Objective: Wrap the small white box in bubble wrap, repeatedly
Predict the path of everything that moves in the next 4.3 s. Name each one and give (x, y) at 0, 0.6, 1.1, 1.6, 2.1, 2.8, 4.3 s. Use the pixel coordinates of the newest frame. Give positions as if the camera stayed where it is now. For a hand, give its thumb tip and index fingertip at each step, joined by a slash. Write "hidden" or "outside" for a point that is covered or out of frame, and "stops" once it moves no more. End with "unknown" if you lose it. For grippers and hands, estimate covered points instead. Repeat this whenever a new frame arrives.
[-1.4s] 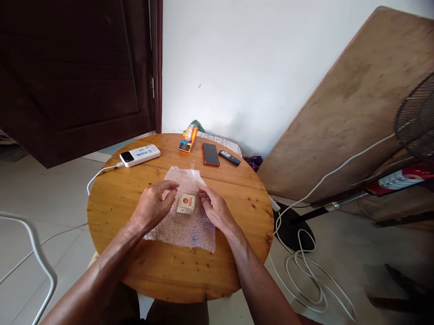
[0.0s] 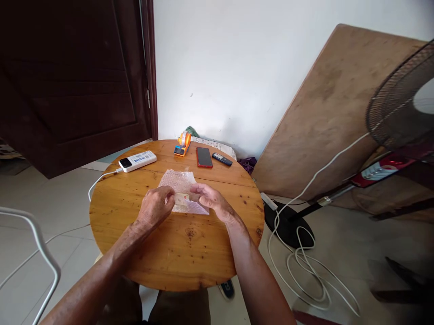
left hand: (171, 196)/(175, 198) (178, 196)/(177, 196) (180, 196)/(175, 200) (179, 197)/(175, 201) (178, 199)/(174, 202) (177, 200)/(184, 202) (182, 201)/(187, 202)
right hand: (200, 198)/(192, 189) (194, 202)/(192, 203) (194, 199)/(195, 201) (194, 197)/(193, 199) (194, 198)/(195, 201) (196, 195)/(203, 201) (194, 198)/(191, 199)

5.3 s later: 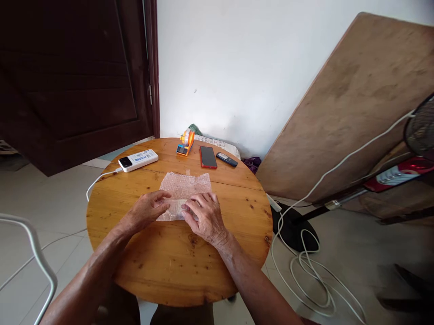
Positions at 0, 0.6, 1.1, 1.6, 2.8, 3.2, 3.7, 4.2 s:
bubble wrap sheet: (183, 194) (181, 194) (182, 191) (183, 191) (194, 188) (193, 190) (193, 192) (195, 196)
left hand: (169, 203)/(171, 197) (155, 205)/(146, 199) (155, 210)/(153, 213) (154, 206)/(151, 203) (179, 216)/(187, 206) (178, 210)/(186, 206) (182, 208)/(188, 206) (183, 208)/(187, 209)
right hand: (183, 211)/(185, 208) (183, 210)/(185, 208) (182, 210)/(175, 207) (180, 212)/(176, 209) (185, 216)/(180, 197) (190, 216)/(181, 197) (202, 215)/(195, 196) (209, 208)/(214, 198)

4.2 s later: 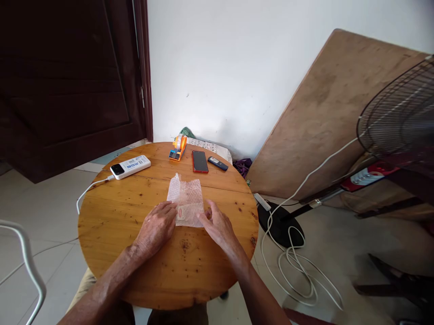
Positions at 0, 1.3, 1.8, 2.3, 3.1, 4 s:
bubble wrap sheet: (186, 201) (178, 197) (178, 197) (179, 200) (180, 199) (179, 205)
left hand: (174, 214)/(178, 215) (171, 214)/(179, 201) (180, 208)/(174, 214) (174, 213)/(176, 215) (175, 213)/(183, 211) (172, 214)/(173, 204)
right hand: (199, 213)/(205, 202) (182, 215)/(179, 198) (185, 219)/(181, 197) (189, 201)/(181, 202) (188, 191)/(190, 186) (181, 200)/(180, 201)

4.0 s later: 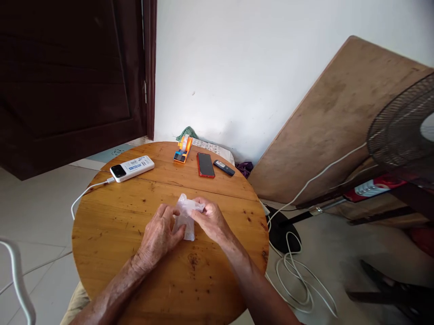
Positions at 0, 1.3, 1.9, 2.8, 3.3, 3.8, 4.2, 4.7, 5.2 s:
bubble wrap sheet: (186, 215) (185, 220) (182, 223) stops
left hand: (179, 224)/(180, 213) (181, 212)/(177, 219) (181, 206)/(177, 217) (180, 221)/(180, 197) (182, 223)/(182, 197) (181, 220)/(179, 196) (182, 218)/(180, 196) (181, 213)/(179, 199) (177, 218)/(180, 200)
right hand: (190, 211)/(190, 212) (185, 228)/(184, 205) (184, 220)/(188, 200) (201, 217)/(190, 203) (191, 210)/(187, 192) (184, 199)/(184, 198) (185, 200)/(185, 202) (184, 210)/(180, 214) (184, 217)/(183, 223)

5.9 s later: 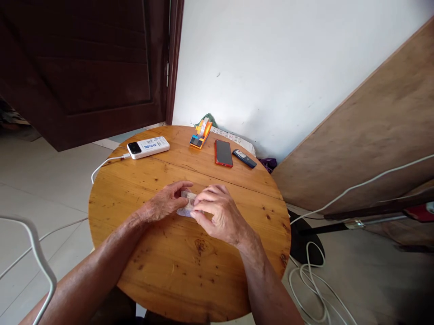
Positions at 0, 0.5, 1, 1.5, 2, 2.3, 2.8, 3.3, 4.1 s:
left hand: (187, 200)/(193, 185) (187, 201)/(194, 186) (187, 201)/(195, 185) (190, 202)/(193, 182) (185, 195)/(189, 181) (183, 193)/(186, 181) (178, 189)/(183, 178) (178, 188)/(183, 178) (187, 190)/(188, 179)
right hand: (194, 208)/(194, 215) (199, 206)/(193, 207) (201, 202)/(195, 205) (211, 193)/(212, 200) (213, 194)/(206, 188) (196, 220)/(193, 185) (191, 208)/(191, 179) (213, 177)/(206, 178) (211, 178)/(207, 179)

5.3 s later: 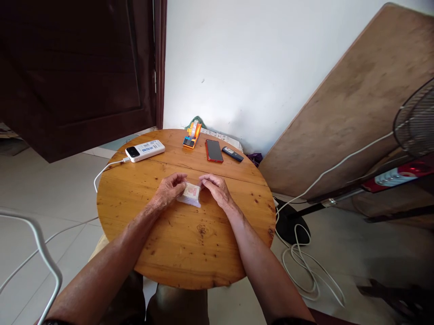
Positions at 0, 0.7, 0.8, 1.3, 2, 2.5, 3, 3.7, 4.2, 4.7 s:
small white box with red print: (191, 191) (191, 191) (191, 191) (189, 191) (193, 193) (195, 196) (196, 195) hidden hidden (193, 204)
left hand: (189, 185)/(188, 177) (186, 184)/(186, 176) (185, 182)/(183, 175) (182, 179)/(181, 175) (195, 193)/(188, 176) (199, 198)/(194, 176) (199, 199)/(194, 174) (200, 193)/(200, 186) (196, 189)/(197, 184) unknown
right hand: (202, 180)/(199, 180) (201, 184)/(199, 183) (197, 188)/(196, 186) (192, 189)/(191, 191) (204, 178)/(202, 181) (209, 175)/(208, 170) (201, 180)/(202, 171) (211, 172)/(213, 166) (203, 178)/(209, 166) (194, 181)/(194, 179)

